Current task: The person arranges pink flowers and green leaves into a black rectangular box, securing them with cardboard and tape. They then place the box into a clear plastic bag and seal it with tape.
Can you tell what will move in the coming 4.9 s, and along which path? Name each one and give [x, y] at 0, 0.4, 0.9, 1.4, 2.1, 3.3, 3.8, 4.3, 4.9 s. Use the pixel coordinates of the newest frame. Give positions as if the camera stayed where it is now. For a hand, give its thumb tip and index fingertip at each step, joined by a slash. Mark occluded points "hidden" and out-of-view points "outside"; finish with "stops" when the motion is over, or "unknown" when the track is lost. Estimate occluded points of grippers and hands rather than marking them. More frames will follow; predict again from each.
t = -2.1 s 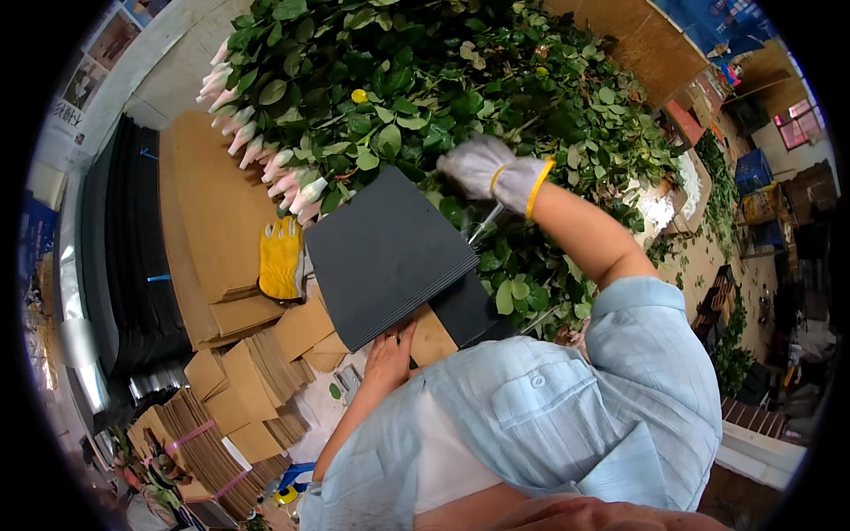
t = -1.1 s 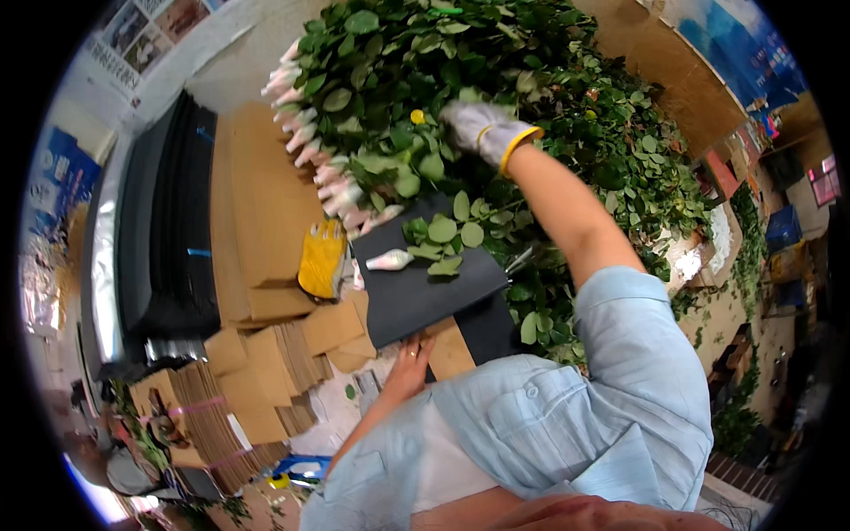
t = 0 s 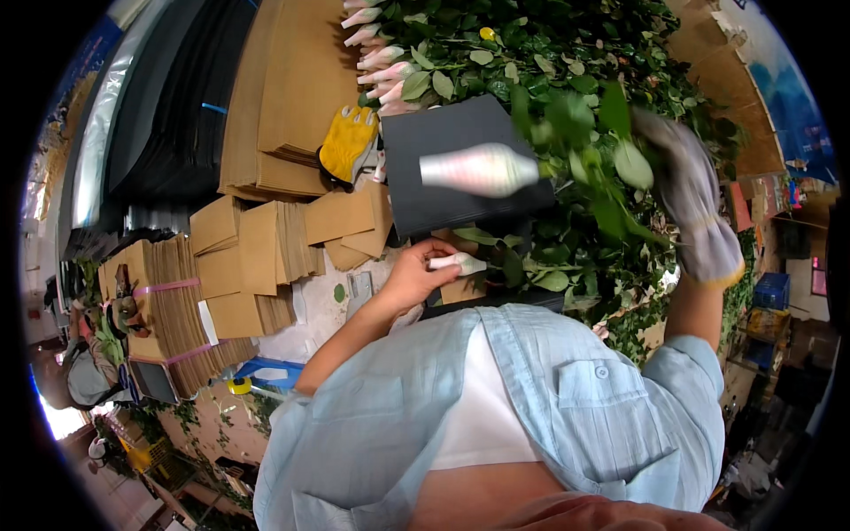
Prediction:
pink rose with leafy stem: [564, 166] [503, 257] [496, 260] [498, 260] [479, 264] [493, 266] [493, 266] [493, 266] hidden
pink rose with leafy stem: [505, 267] [492, 293] [492, 293] [492, 293] [492, 293] hidden hidden hidden hidden
pink rose with leafy stem: hidden hidden hidden hidden hidden hidden [464, 59] [447, 13] [505, 243]
left hand: [457, 269]/[456, 254] [443, 295]/[449, 275] [441, 297]/[456, 283] [438, 299]/[457, 286] [445, 301]/[460, 286] [447, 301]/[453, 277] [435, 304]/[438, 281] [437, 298]/[441, 272] [449, 298]/[452, 266]
right hand: [645, 142]/[632, 115] [575, 256]/[551, 240] [567, 253]/[551, 234] [578, 244]/[565, 231] [502, 276]/[489, 254] [529, 47]/[519, 41] [512, 65]/[513, 46] [552, 45]/[550, 33] [595, 241]/[572, 230]

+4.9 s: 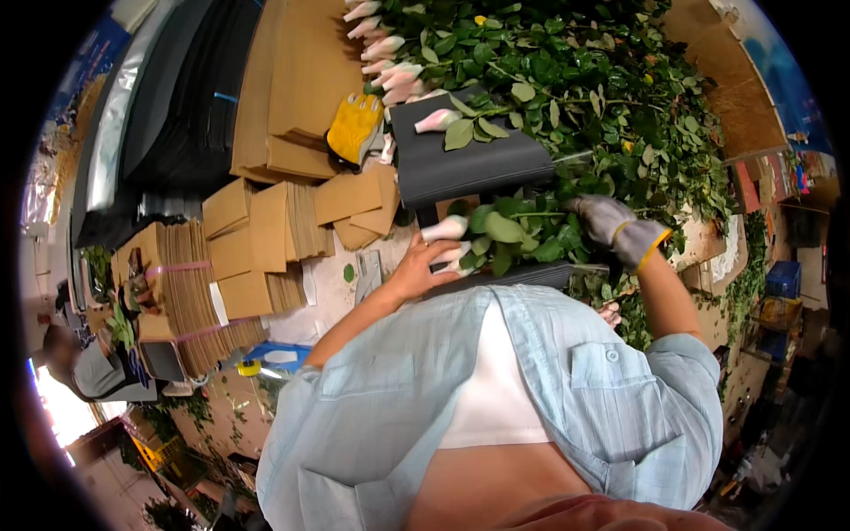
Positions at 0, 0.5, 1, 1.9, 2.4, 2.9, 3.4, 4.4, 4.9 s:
pink rose with leafy stem: [478, 119] [478, 119] [480, 74] [496, 239] [488, 224] hidden hidden hidden hidden
left hand: [455, 280]/[455, 248] [450, 271]/[453, 253] [449, 270]/[449, 235] [455, 270]/[456, 239] [459, 262]/[459, 227] [443, 221]/[436, 223] [396, 236]/[381, 226] [427, 277]/[422, 252] [462, 282]/[467, 253]
right hand: [594, 213]/[570, 203] [589, 208]/[576, 197] [554, 78]/[542, 71] [572, 211]/[560, 200] [560, 201]/[554, 190] [499, 256]/[467, 215] [496, 252]/[460, 220] [502, 253]/[471, 220] [486, 239]/[488, 229]

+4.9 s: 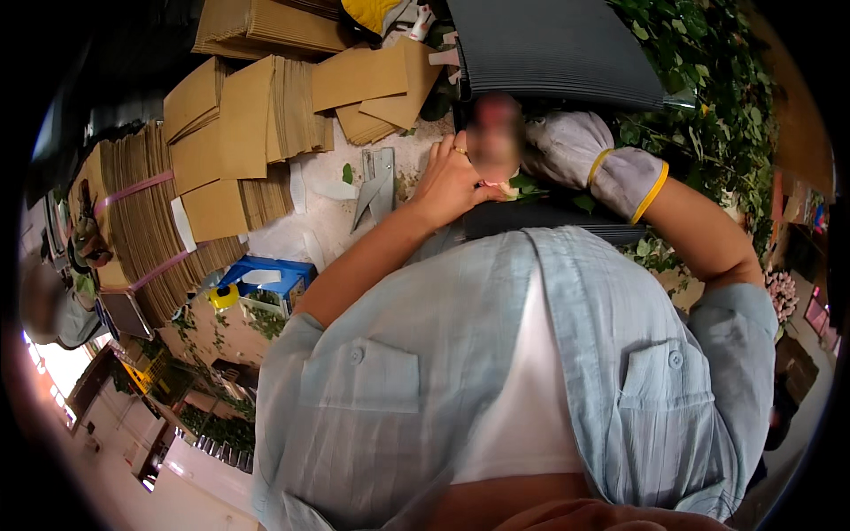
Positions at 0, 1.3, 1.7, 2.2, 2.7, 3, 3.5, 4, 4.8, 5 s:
pink rose with leafy stem: hidden hidden hidden hidden hidden hidden hidden [574, 172] [561, 130] [548, 131]
white mesh bud sleeve: hidden hidden hidden hidden hidden hidden hidden [499, 156] [516, 148] [519, 146]
left hand: [495, 200]/[508, 167] [488, 158]/[501, 146] [493, 155]/[509, 122] [489, 176]/[504, 144] [479, 171]/[494, 138] [476, 176]/[486, 135] [489, 153]/[506, 120] [488, 154]/[509, 124] [502, 145]/[516, 128] [500, 153]/[510, 126]
right hand: [538, 156]/[541, 144] [615, 163]/[613, 139] [601, 154]/[602, 130] outside outside outside unknown

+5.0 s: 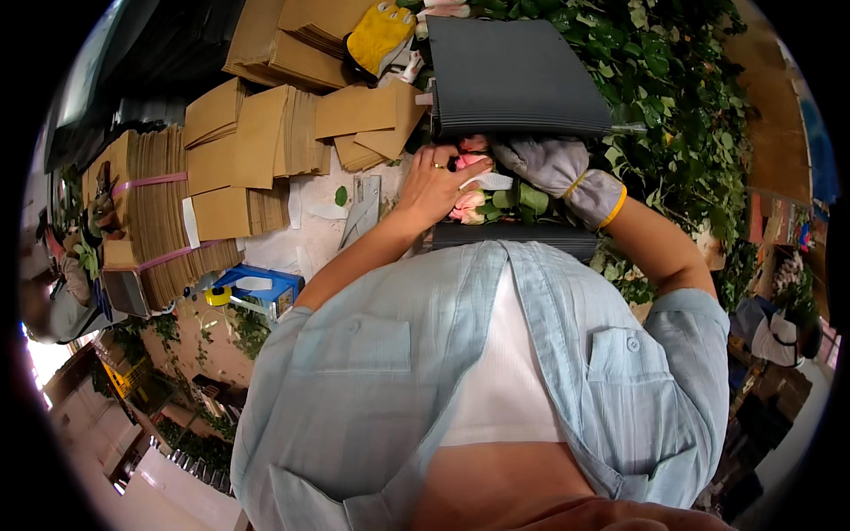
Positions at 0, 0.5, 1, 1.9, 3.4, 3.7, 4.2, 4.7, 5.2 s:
black corrugated wrapping sheet: [513, 82] [513, 82] [513, 82] [513, 82] [544, 74] [524, 221] [517, 189] [458, 161] [510, 177]
white mesh bud sleeve: [490, 181] [416, 174] [340, 184] stops
left hand: [473, 187]/[483, 162] [410, 197]/[408, 167] [475, 209]/[485, 175] [474, 209]/[477, 177] [474, 201]/[477, 168] [463, 196]/[464, 175] [442, 233]/[450, 213] [448, 234]/[455, 219] [448, 233]/[458, 222]
right hand: [526, 154]/[495, 132] [543, 168]/[514, 148] [577, 175]/[557, 169] [504, 211]/[510, 206] [616, 94]/[612, 80] [540, 182]/[530, 161] [495, 208]/[466, 177] [466, 234]/[450, 211] [425, 119]/[407, 88]

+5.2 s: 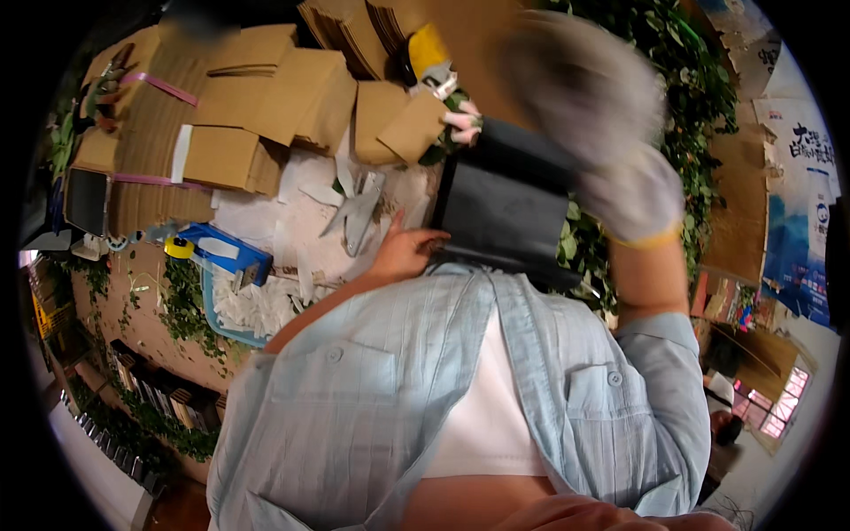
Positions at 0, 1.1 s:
small brown cardboard piece: [481, 60] [476, 214]
left hand: [434, 247]/[447, 240] [449, 245]/[475, 218]
right hand: [490, 131]/[482, 99] [576, 129]/[564, 90]

